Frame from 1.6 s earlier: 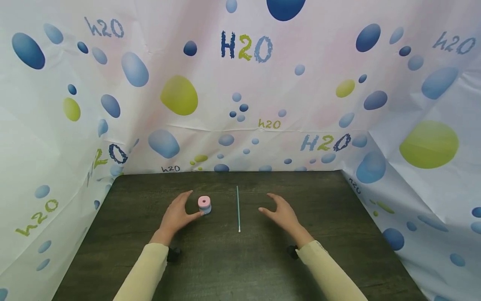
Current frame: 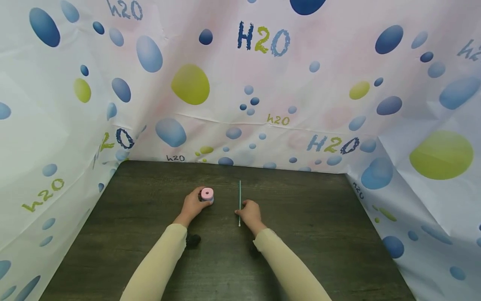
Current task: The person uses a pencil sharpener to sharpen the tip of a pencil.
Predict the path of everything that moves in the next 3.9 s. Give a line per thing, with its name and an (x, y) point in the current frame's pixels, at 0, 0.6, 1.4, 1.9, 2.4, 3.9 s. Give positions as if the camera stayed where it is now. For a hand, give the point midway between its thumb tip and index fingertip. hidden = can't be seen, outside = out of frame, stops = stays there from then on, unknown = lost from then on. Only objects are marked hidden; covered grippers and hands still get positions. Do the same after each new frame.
teal pencil: (240, 203) (240, 202) (242, 200) (243, 197) (244, 196) (253, 195)
right hand: (238, 208) (239, 208) (242, 206) (242, 205) (243, 204) (254, 203)

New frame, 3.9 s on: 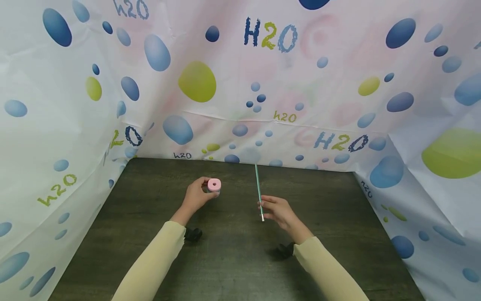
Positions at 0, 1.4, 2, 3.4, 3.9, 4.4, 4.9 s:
pink and light blue pencil sharpener: (214, 186) (217, 182) (218, 182) (227, 188) (228, 191) (228, 196) (229, 200)
teal pencil: (259, 192) (266, 193) (266, 197) (257, 210) (260, 210) (261, 210) (264, 208)
left hand: (214, 188) (216, 184) (220, 185) (229, 189) (229, 193) (230, 197) (232, 201)
right hand: (260, 200) (269, 202) (269, 207) (266, 218) (269, 218) (272, 216) (274, 213)

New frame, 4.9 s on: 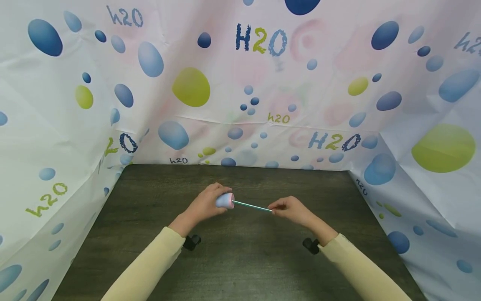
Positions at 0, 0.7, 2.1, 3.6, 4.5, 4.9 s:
right hand: (269, 212) (269, 208) (267, 208) (269, 201) (266, 209) (268, 203)

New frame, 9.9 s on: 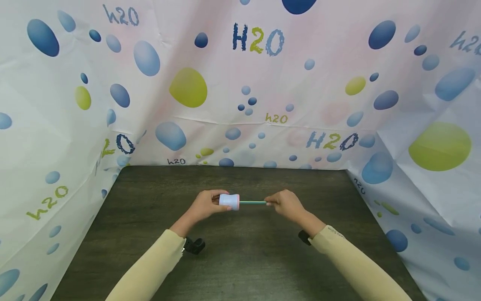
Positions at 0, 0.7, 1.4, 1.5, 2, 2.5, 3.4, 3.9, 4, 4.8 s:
left hand: (229, 203) (230, 204) (229, 202) (229, 202) (228, 196) (231, 204) (232, 201) (233, 203) (233, 202) (228, 193)
right hand: (265, 203) (266, 214) (265, 205) (266, 204) (267, 199) (267, 199) (266, 208) (268, 206) (268, 202) (267, 194)

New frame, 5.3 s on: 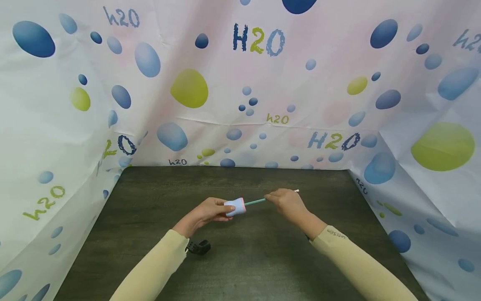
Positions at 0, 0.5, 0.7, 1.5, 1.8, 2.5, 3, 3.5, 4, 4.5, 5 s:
left hand: (233, 208) (233, 207) (232, 206) (232, 205) (231, 203) (231, 203) (232, 197) (230, 197) (230, 198) (231, 200) (233, 202)
right hand: (271, 198) (270, 200) (267, 200) (263, 204) (262, 204) (262, 203) (264, 199) (263, 197) (263, 200) (263, 201) (264, 206)

